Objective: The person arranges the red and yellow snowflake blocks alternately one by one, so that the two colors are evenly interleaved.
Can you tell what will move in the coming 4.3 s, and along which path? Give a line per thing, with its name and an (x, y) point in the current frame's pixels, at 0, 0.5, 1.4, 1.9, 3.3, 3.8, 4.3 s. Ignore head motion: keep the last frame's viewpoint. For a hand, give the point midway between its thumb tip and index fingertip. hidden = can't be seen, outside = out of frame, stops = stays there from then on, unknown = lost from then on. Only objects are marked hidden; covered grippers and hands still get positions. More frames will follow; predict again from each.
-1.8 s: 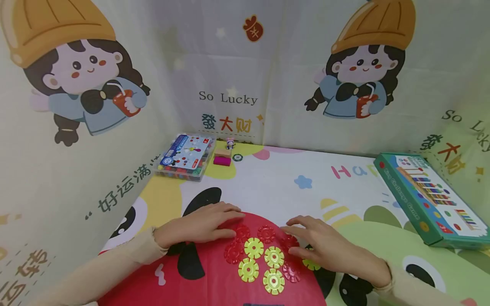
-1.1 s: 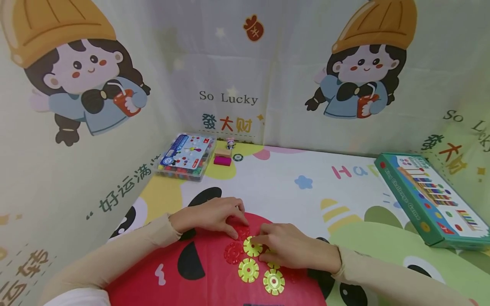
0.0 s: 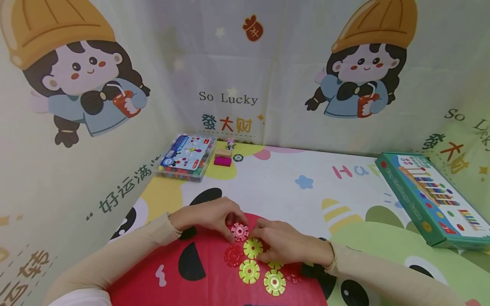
red snowflake block: (240, 231) (235, 196) (231, 183) (232, 183) hidden hidden hidden
yellow snowflake block: (253, 248) (253, 251) (255, 252) (255, 188) (247, 185) stops
left hand: (241, 237) (236, 201) (232, 185) (233, 185) (249, 189) stops
right hand: (250, 255) (249, 259) (250, 261) (251, 191) (269, 236) (266, 242) (265, 237)

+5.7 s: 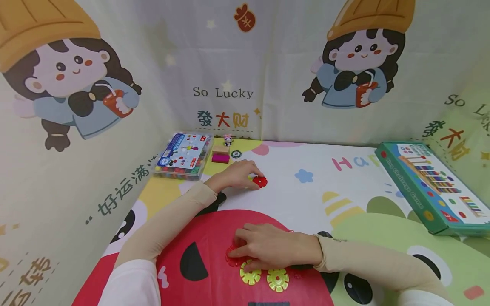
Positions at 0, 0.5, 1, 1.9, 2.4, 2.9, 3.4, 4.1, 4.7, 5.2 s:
yellow snowflake block: (250, 272) (251, 254) (257, 253) (259, 246) (276, 179) stops
red snowflake block: (235, 255) (241, 235) (242, 234) (242, 234) (242, 234) (242, 234) (242, 235) (249, 246) (292, 183) (290, 183)
left hand: (261, 185) (261, 184) (261, 185) (261, 184) (261, 184) (264, 183) (276, 184) stops
right hand: (236, 269) (245, 268) (252, 264) (254, 251) (273, 183) (267, 195) (238, 243) (244, 255) (287, 188) (289, 186)

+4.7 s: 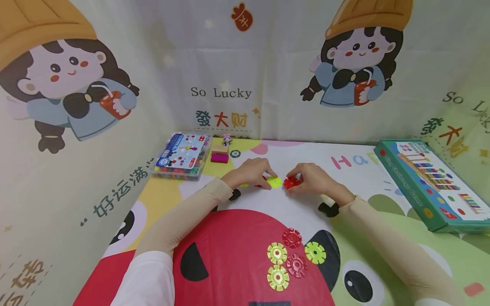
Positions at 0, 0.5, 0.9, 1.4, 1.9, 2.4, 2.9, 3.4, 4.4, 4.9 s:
yellow snowflake block: (277, 253) (277, 253) (277, 253) (275, 256) (274, 252) (275, 252) (274, 251) (275, 253) (306, 185) (305, 186)
left hand: (275, 184) (275, 185) (285, 183) (292, 186) (292, 185) (292, 185) (292, 185) (292, 185) (292, 186) (294, 182)
right hand: (287, 188) (288, 185) (276, 225) (274, 261) (269, 261) (269, 259) (270, 259) (270, 262) (304, 190) (290, 228)

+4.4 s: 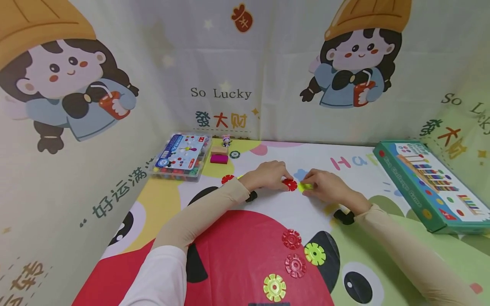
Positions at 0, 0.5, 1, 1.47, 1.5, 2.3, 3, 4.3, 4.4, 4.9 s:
red snowflake block: (291, 239) (291, 239) (293, 240) (296, 236) (297, 238) (301, 240) (320, 187) stops
left hand: (292, 187) (294, 183) (309, 190) (309, 190) (309, 190) (309, 189) (309, 190) (326, 193) stops
right hand: (303, 191) (290, 228) (290, 246) (291, 245) (291, 246) (297, 248) (320, 192) (311, 266) (310, 269) (314, 272)

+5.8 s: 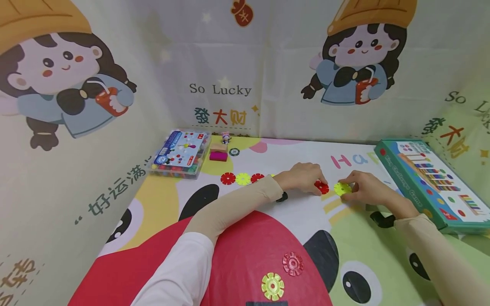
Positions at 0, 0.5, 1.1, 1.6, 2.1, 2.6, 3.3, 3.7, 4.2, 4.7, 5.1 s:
red snowflake block: (292, 263) (292, 263) (293, 266) (302, 263) (306, 264) (351, 196) (354, 189) stops
yellow snowflake block: (273, 286) (273, 286) (273, 286) (273, 286) (273, 286) (273, 286) (273, 286) (273, 286) (277, 293) (292, 298) (292, 300)
left hand: (326, 191) (327, 192) (342, 195) (341, 193) (340, 191) (341, 192) (341, 192) (343, 192) (346, 190) (361, 194) (359, 194)
right hand: (342, 193) (338, 192) (286, 275) (296, 272) (301, 273) (347, 201) (355, 192) (307, 240) (274, 305) (288, 305) outside

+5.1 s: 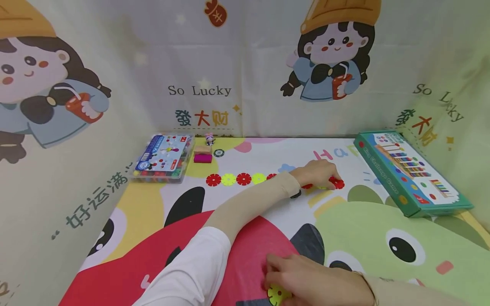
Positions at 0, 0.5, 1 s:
yellow snowflake block: (279, 294) (298, 291) (354, 185)
right hand: (272, 304) (289, 305) (349, 191)

